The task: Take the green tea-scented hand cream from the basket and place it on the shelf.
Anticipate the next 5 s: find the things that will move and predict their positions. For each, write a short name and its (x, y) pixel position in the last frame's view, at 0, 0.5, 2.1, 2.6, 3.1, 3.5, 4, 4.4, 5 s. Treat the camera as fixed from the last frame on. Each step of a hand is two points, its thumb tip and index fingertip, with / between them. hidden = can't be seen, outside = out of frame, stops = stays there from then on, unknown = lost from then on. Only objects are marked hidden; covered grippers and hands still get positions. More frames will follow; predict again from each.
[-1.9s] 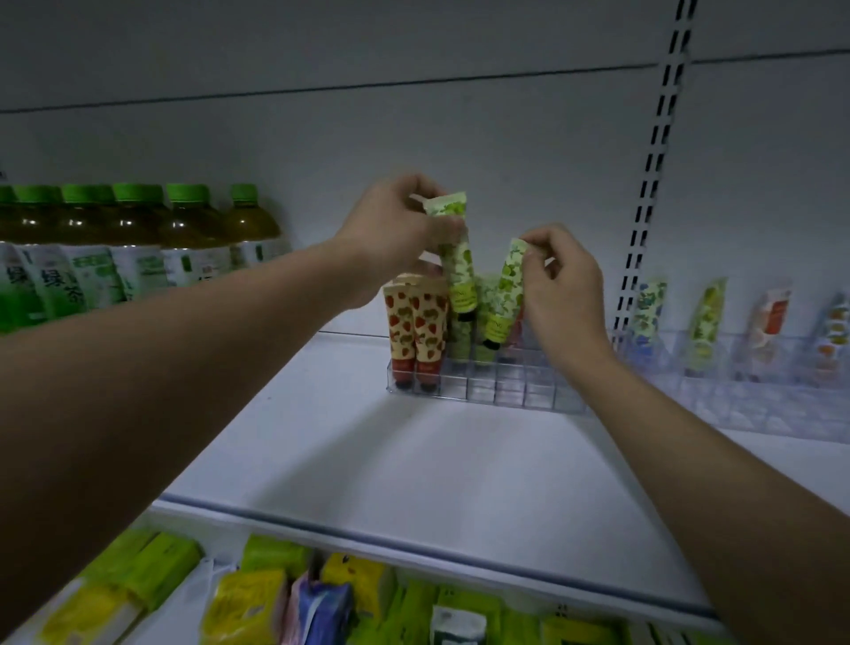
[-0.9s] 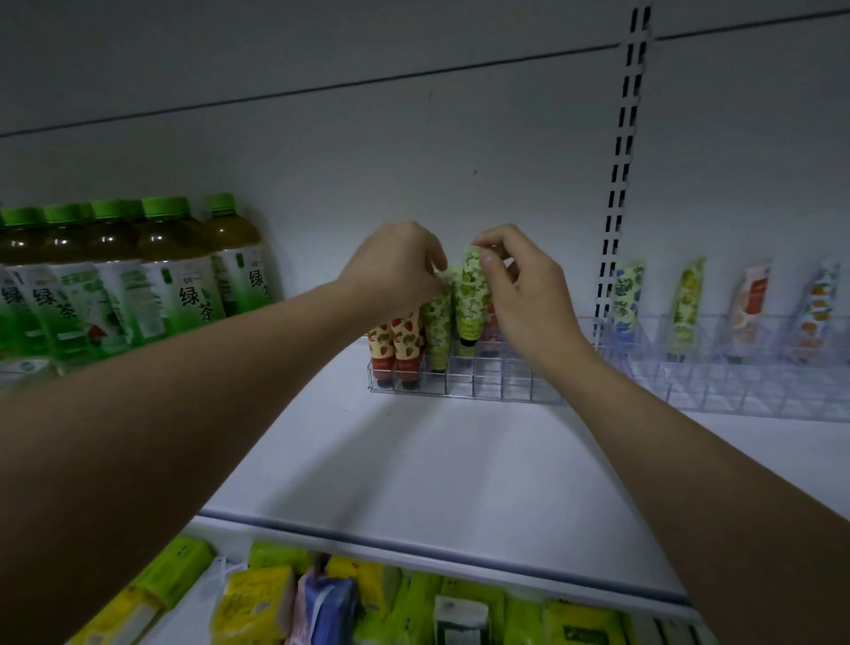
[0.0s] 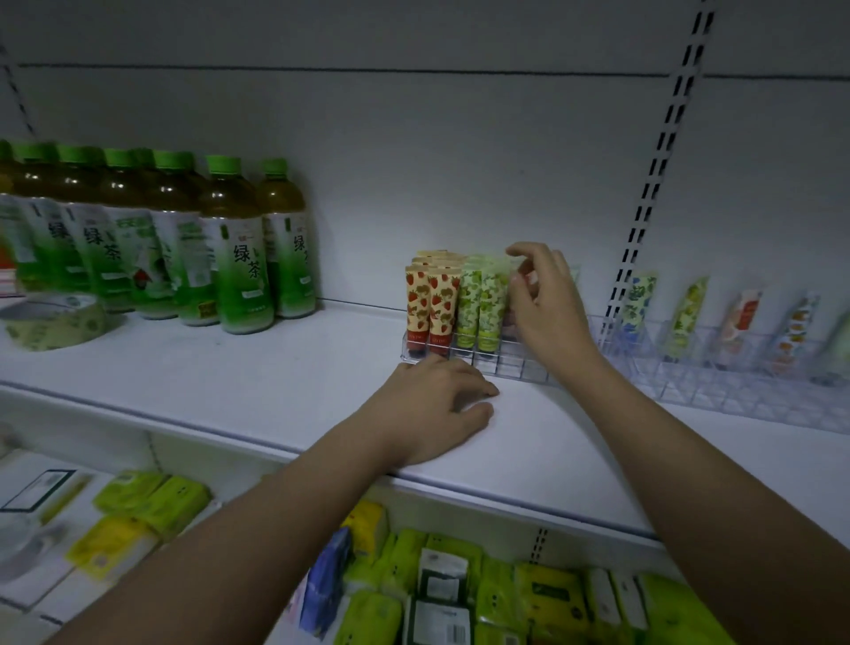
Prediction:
green tea hand cream tube: hidden hidden hidden hidden hidden outside outside (382, 603) (425, 352)
green tea hand cream tube: hidden hidden hidden hidden hidden outside outside (457, 630) (555, 390)
left hand: (493, 403)/(500, 384) (425, 419)/(421, 417) unknown
right hand: (511, 271)/(505, 250) (493, 387)/(485, 391) outside outside outside outside outside outside (578, 377)/(584, 360)

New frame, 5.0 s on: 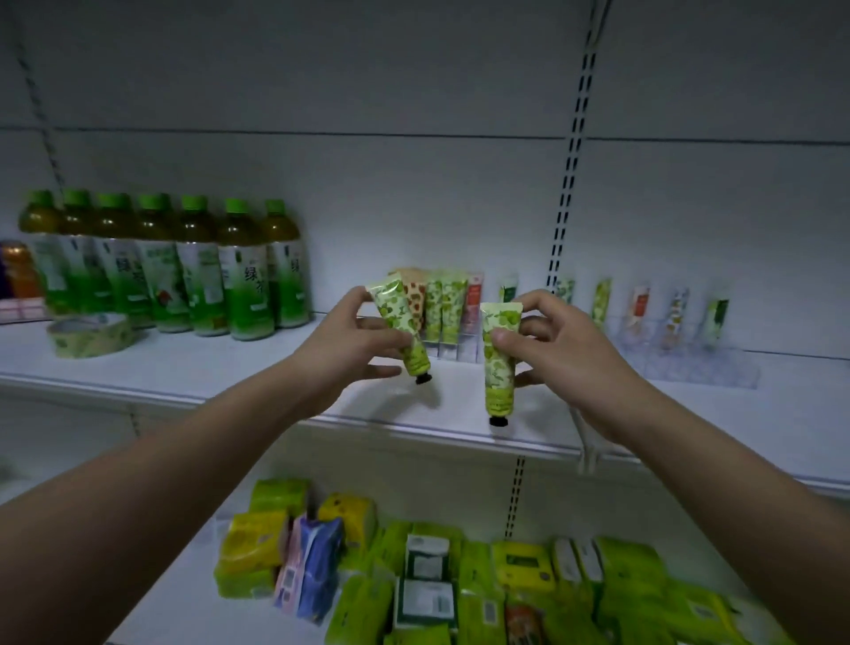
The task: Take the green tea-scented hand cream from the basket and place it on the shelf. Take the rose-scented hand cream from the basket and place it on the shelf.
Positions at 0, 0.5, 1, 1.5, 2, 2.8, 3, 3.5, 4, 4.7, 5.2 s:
green tea hand cream tube: (401, 328) (418, 293) (432, 302) (432, 316) stops
green tea hand cream tube: (499, 363) (476, 306) (462, 301) (462, 296) (456, 306) (448, 312) stops
left hand: (411, 343)/(401, 305) (420, 267)/(426, 264) (438, 273)/(440, 260) (436, 284)/(441, 270) (449, 375)/(456, 362) (409, 362)/(401, 361) (409, 385)/(400, 366) (356, 643)/(343, 624) outside outside outside
right hand: (493, 330)/(498, 321) (485, 272)/(480, 271) (474, 265)/(469, 269) (469, 260)/(465, 264) (454, 270)/(449, 273) (436, 292)/(439, 302) (416, 343)/(429, 363) outside outside outside outside

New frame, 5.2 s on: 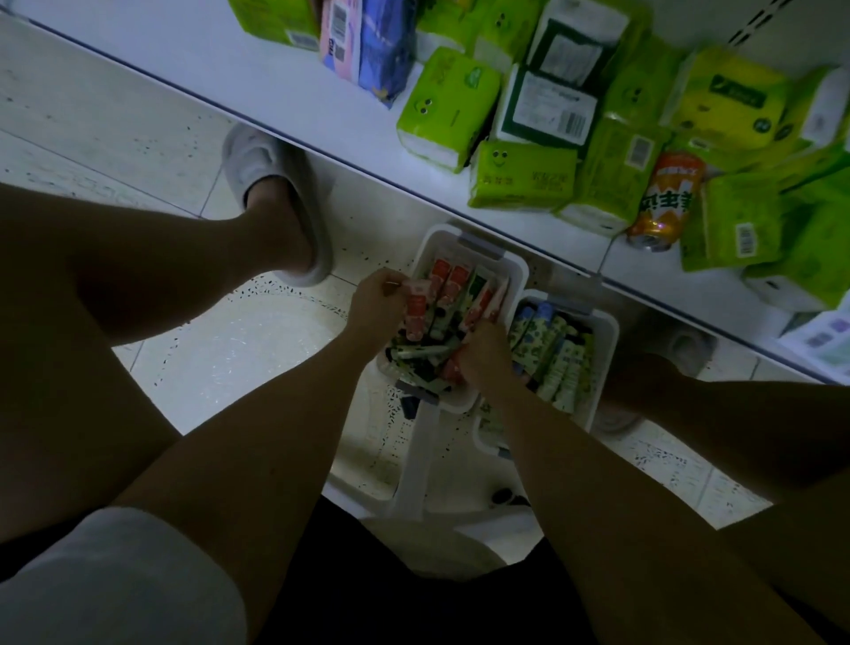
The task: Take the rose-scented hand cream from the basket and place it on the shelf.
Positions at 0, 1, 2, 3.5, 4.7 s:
pink rose hand cream tube: (416, 311) (498, 158) hidden hidden hidden
pink rose hand cream tube: (456, 364) (572, 236) hidden hidden hidden
left hand: (405, 291)/(413, 289) (500, 74)/(495, 77) unknown
right hand: (461, 340)/(459, 342) (620, 180)/(614, 193) unknown

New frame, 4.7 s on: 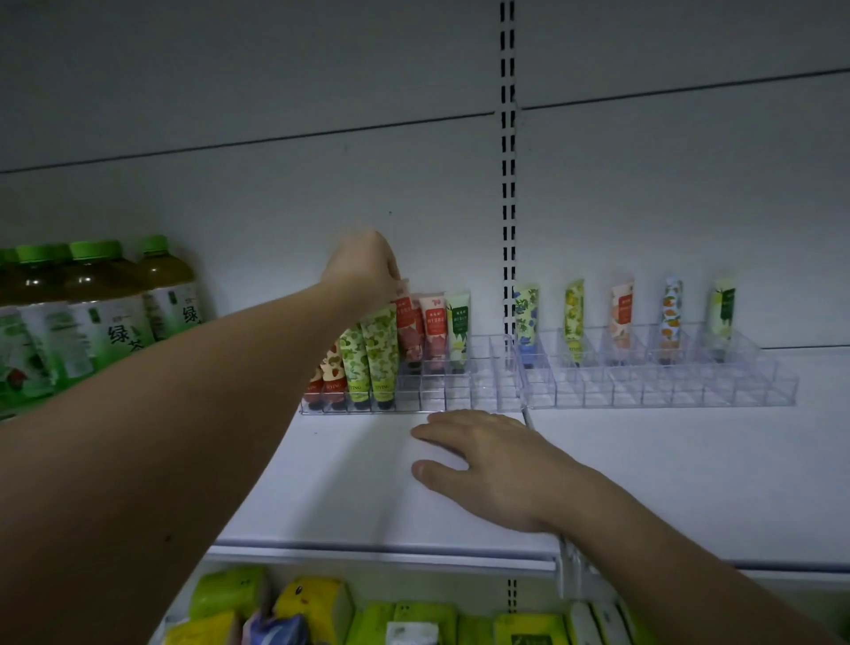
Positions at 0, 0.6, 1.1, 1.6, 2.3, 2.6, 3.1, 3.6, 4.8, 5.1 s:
pink rose hand cream tube: (409, 327) (416, 338) (427, 330) stops
pink rose hand cream tube: outside outside outside outside outside outside outside outside outside (286, 563)
left hand: (399, 279)/(396, 279) (392, 273)/(391, 280) (314, 415)/(329, 406) outside outside outside outside outside outside outside/(251, 603)
right hand: (412, 461)/(408, 419) (409, 459)/(409, 417) (355, 451)/(362, 475) outside outside outside outside outside outside outside

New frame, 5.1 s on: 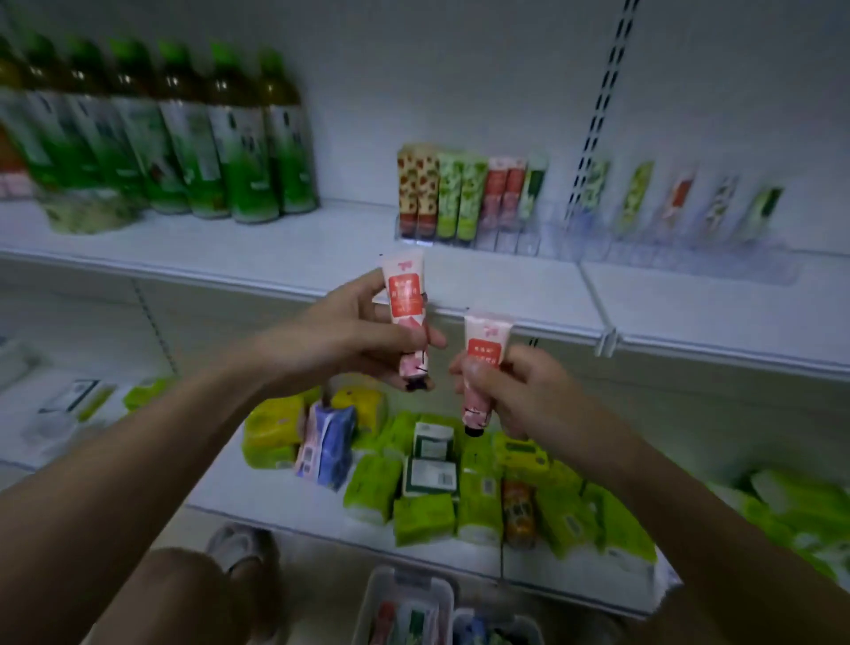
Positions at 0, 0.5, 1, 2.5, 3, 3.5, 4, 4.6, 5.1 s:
pink rose hand cream tube: (408, 319) (443, 200) (486, 146) (499, 160) (493, 172) (493, 176) (491, 191) stops
pink rose hand cream tube: (482, 372) (546, 253) (540, 162) (513, 186) stops
left hand: (422, 344)/(428, 305) (468, 158)/(476, 150) (503, 117)/(503, 102) (512, 114)/(512, 111) (518, 120)/(509, 118) (512, 126)/(505, 124) (501, 143)/(502, 142) (462, 185)/(461, 178) (351, 500)/(354, 497)
right hand: (469, 362)/(458, 378) (555, 191)/(547, 215) (553, 112)/(546, 114) (500, 269)/(490, 250) (499, 271)/(489, 251) (499, 272)/(488, 254) (497, 271)/(486, 253) (503, 250)/(498, 243) (407, 465)/(408, 484)

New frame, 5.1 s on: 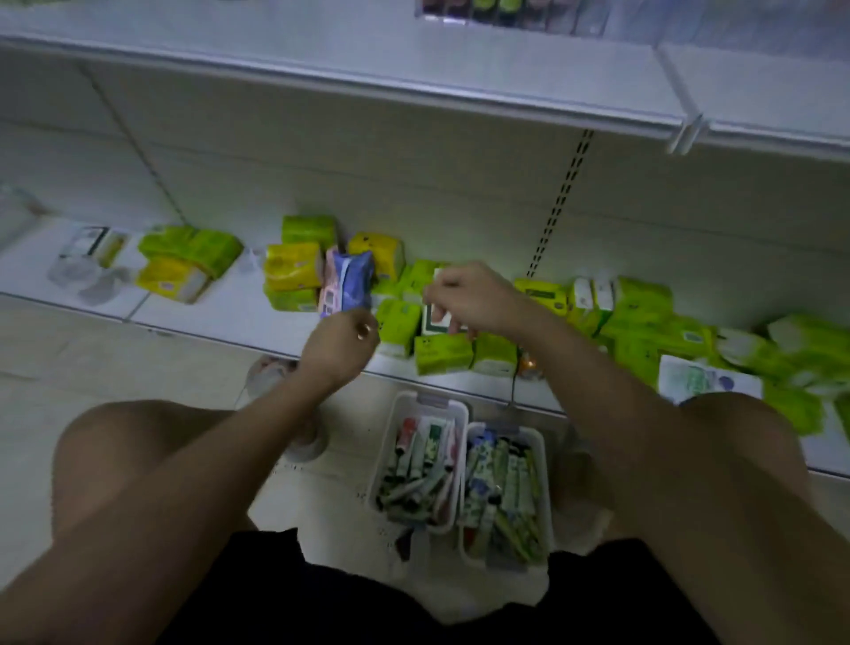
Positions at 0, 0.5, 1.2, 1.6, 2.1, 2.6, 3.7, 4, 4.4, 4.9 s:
pink rose hand cream tube: (405, 435) (405, 435) (424, 439) (400, 442) (403, 382) (440, 247) outside outside outside outside
pink rose hand cream tube: (450, 448) (450, 448) (450, 448) (449, 432) (447, 409) (498, 278) outside outside outside outside
left hand: (374, 333)/(377, 332) (413, 419)/(412, 430) (424, 441)/(421, 453) (404, 450)/(395, 445) (412, 410)/(403, 389) (448, 242)/(458, 240) outside outside outside (582, 58)/(573, 47)
right hand: (430, 296)/(431, 314) (445, 451)/(452, 468) (448, 452)/(441, 450) unknown

